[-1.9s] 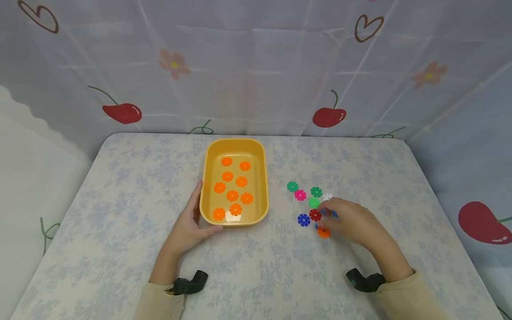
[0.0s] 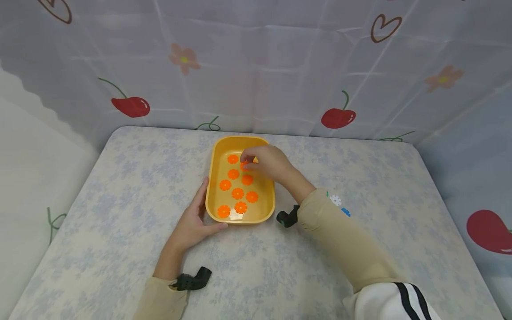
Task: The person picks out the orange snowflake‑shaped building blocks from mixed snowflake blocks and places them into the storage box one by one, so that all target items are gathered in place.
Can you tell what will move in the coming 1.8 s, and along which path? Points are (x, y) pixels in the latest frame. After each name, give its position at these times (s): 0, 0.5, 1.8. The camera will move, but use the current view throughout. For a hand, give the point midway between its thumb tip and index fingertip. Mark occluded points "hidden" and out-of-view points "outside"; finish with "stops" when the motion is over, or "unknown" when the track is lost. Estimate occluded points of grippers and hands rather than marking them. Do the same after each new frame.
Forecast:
right hand: (246, 167) (240, 168) (308, 150)

